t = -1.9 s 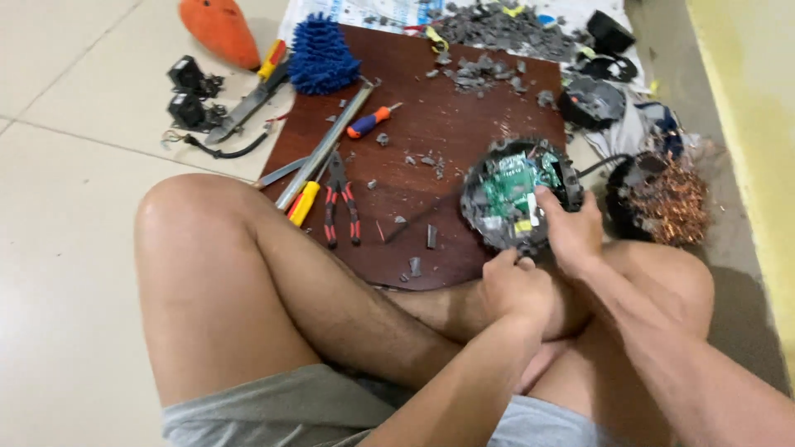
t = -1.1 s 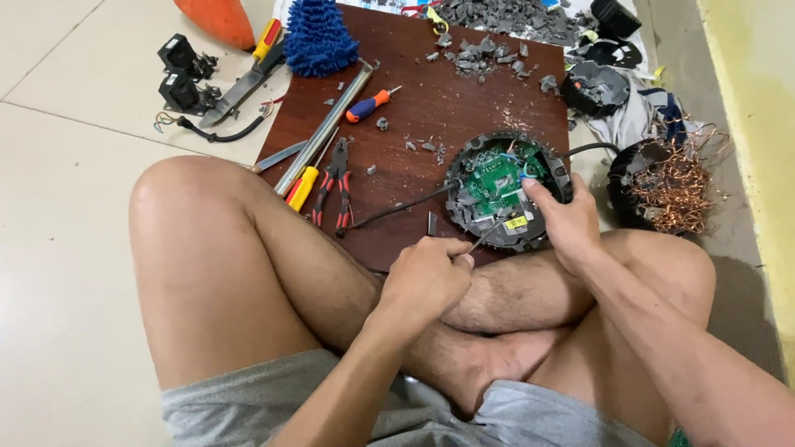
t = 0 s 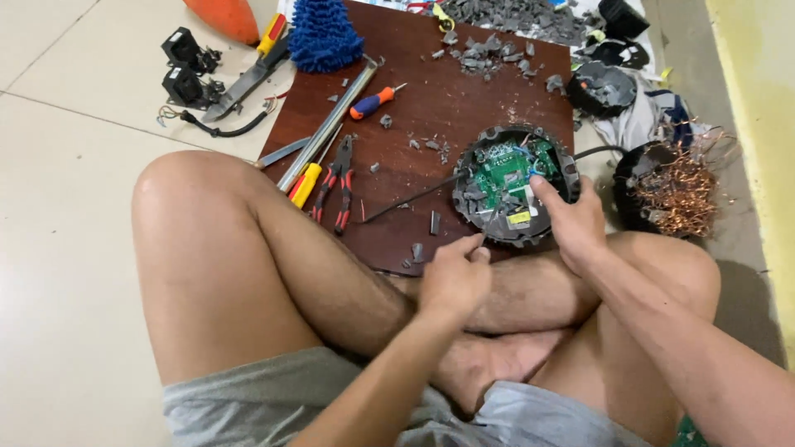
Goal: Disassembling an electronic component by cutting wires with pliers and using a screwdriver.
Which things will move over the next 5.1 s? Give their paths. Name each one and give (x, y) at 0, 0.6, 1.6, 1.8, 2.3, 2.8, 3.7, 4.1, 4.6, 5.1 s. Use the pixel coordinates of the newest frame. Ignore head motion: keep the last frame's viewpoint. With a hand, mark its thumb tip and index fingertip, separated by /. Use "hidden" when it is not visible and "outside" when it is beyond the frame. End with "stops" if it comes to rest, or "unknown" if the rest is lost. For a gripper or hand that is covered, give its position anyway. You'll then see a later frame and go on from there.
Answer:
round black motor housing with green circuit board: (514, 184) (507, 188) (519, 179) (520, 182) (499, 196) (518, 187) (503, 198) (511, 187) (513, 185) (492, 204)
screwdriver with thin metal shaft and dark handle: (481, 243) (470, 238) (476, 220) (477, 216) (453, 224) (457, 226) (464, 230) (487, 243) (462, 222) (445, 230)
left hand: (481, 251)/(481, 241) (455, 248)/(467, 241) (484, 258)/(478, 229) (468, 228)/(475, 231) (443, 227)/(451, 227) (488, 262)/(489, 265) (449, 237)/(464, 238) (476, 281)/(478, 248) (454, 231)/(463, 232) (436, 234)/(442, 229)
right hand: (523, 176)/(569, 177) (514, 180)/(557, 172) (530, 179)/(574, 190) (521, 170)/(570, 179) (505, 184)/(539, 185) (503, 177)/(546, 175) (512, 187)/(544, 182) (522, 179)/(569, 178) (517, 181)/(565, 184) (503, 195)/(526, 190)

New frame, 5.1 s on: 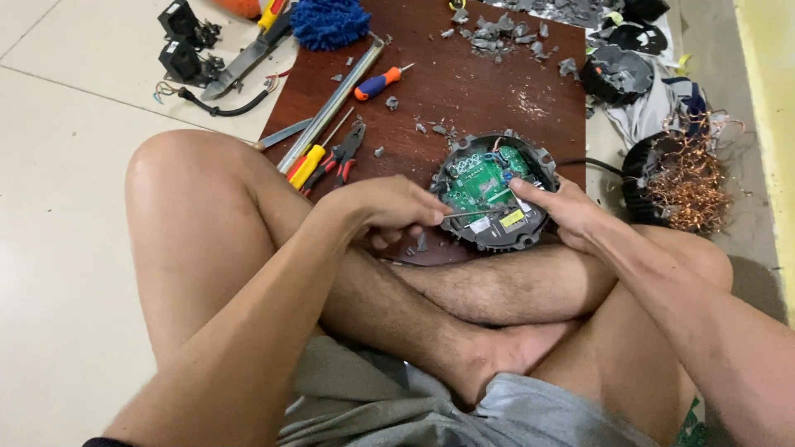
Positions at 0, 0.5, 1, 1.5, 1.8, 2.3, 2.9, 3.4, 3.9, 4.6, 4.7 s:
round black motor housing with green circuit board: (496, 190) (492, 192) (511, 174) (517, 169) (515, 172) (515, 162) (521, 165) (497, 184) stops
screwdriver with thin metal shaft and dark handle: (447, 216) (445, 216) (461, 210) (477, 204) (466, 207) (465, 209) (464, 212) (456, 204) (454, 220) stops
left hand: (438, 220)/(444, 215) (437, 217)/(444, 215) (496, 239)/(500, 245) (469, 216)/(475, 219) (458, 210)/(465, 213) (486, 239)/(486, 239) (455, 224)/(467, 214) (447, 211)/(457, 209) (445, 225)/(451, 219) (450, 225)/(456, 220) (451, 222)/(461, 220)
right hand: (507, 181)/(530, 176) (505, 182)/(526, 178) (506, 159)/(555, 160) (520, 166)/(571, 169) (514, 166)/(575, 164) (509, 158)/(560, 156) (517, 158)/(576, 163) (496, 169)/(547, 169) (506, 169)/(532, 173) (497, 172)/(540, 171) (496, 177)/(542, 173)

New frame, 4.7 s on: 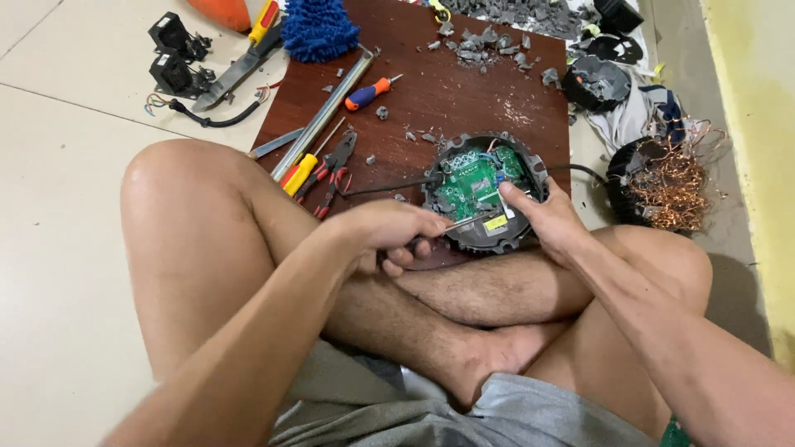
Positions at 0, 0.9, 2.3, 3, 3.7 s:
screwdriver with thin metal shaft and dark handle: (445, 230) hidden hidden (442, 234) (464, 213)
left hand: (438, 227)/(448, 225) (450, 260)/(461, 226) (434, 223)/(437, 211) (432, 247)/(442, 234) (448, 232)/(449, 228)
right hand: (481, 184)/(525, 180) (499, 184)/(540, 176) (488, 176)/(531, 171) (504, 177)/(531, 170) (494, 181)/(539, 172)

